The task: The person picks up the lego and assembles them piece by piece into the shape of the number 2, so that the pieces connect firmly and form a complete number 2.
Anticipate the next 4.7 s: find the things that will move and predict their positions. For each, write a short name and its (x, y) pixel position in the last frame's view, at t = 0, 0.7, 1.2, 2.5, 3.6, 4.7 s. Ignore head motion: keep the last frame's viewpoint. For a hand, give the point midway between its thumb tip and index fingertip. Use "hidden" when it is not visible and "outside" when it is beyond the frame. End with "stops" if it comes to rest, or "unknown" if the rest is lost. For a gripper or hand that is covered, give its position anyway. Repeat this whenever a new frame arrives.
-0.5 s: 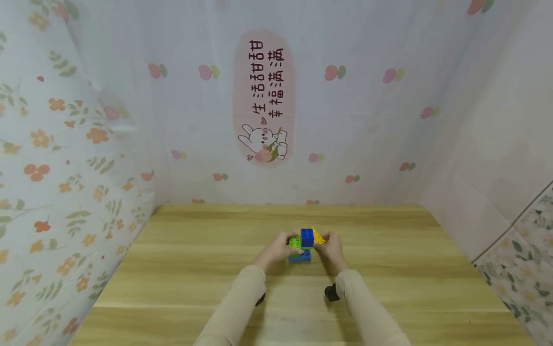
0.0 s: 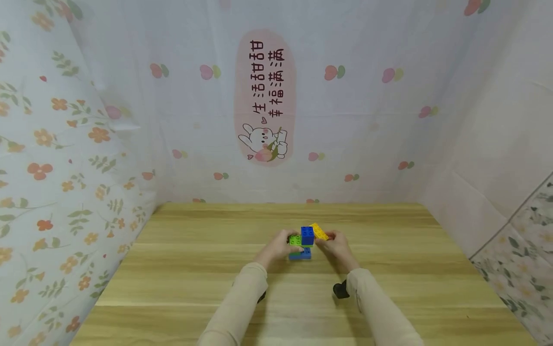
yellow flat lego plate: (320, 232) (317, 225) (314, 216) (306, 218) (304, 224) (302, 227)
right hand: (323, 239) (323, 232) (320, 223) (312, 223) (312, 228) (309, 231)

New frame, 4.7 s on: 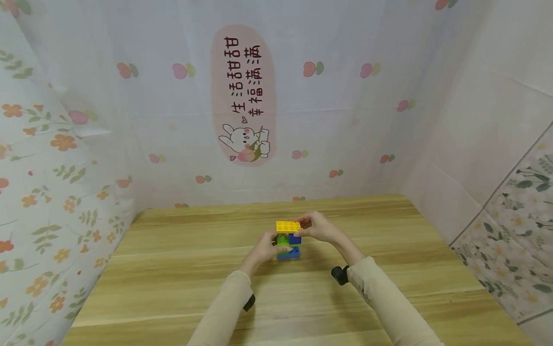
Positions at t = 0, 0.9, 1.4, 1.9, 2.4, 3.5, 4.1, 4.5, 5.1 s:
left hand: (295, 241) (295, 242) (294, 242) (294, 241) (287, 247) (283, 244) (284, 248) (283, 249) (284, 253)

